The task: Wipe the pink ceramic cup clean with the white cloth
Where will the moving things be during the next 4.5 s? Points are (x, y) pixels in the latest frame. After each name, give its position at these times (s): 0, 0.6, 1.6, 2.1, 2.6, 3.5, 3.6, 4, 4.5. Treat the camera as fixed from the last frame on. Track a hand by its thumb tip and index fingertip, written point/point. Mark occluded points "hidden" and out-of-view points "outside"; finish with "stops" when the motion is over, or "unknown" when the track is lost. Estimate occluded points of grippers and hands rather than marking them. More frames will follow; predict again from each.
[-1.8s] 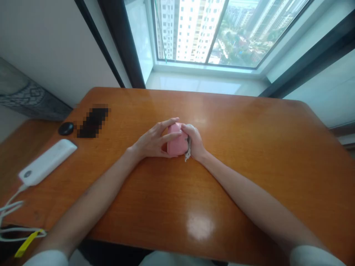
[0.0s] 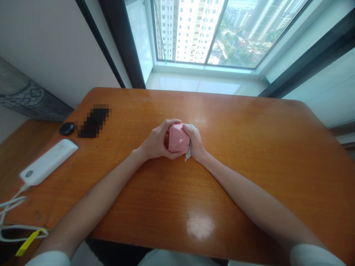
left hand: (181, 155)/(179, 123) (177, 160)/(182, 126) (177, 160)/(180, 127) (178, 149)/(178, 121) (180, 158)/(179, 124) (180, 145)/(178, 122) (179, 155)/(178, 118) (182, 155)/(179, 123) (179, 158)/(181, 125)
right hand: (183, 123)/(183, 136) (183, 123)/(176, 132) (182, 123)/(181, 136) (182, 124)/(183, 139) (183, 123)/(184, 137) stops

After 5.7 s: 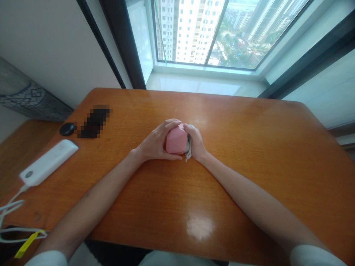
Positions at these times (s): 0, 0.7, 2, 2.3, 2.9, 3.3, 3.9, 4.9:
left hand: (181, 162)/(182, 123) (183, 155)/(180, 121) (181, 159)/(182, 126) (180, 156)/(178, 119) (179, 155)/(178, 120) (181, 159)/(181, 125) (183, 155)/(180, 121) (179, 162)/(179, 117)

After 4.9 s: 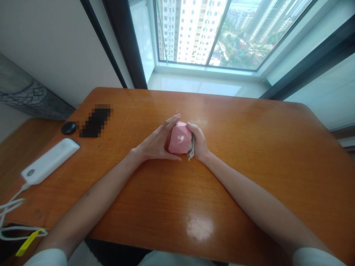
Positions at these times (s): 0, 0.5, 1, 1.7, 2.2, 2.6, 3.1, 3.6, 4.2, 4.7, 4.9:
left hand: (181, 162)/(181, 117) (182, 158)/(180, 118) (182, 152)/(180, 119) (181, 161)/(180, 118) (185, 154)/(181, 120) (176, 165)/(180, 123) (183, 157)/(180, 118) (184, 154)/(180, 119) (183, 159)/(183, 122) (179, 162)/(183, 123) (182, 160)/(184, 123)

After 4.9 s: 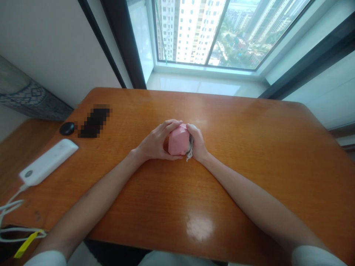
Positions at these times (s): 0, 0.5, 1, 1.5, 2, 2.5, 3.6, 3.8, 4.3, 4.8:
left hand: (181, 159)/(182, 123) (179, 161)/(182, 124) (179, 147)/(178, 119) (183, 150)/(180, 123) (179, 159)/(181, 122) (179, 160)/(180, 121) (184, 150)/(181, 120) (184, 148)/(180, 119) (182, 153)/(179, 119) (182, 157)/(181, 123)

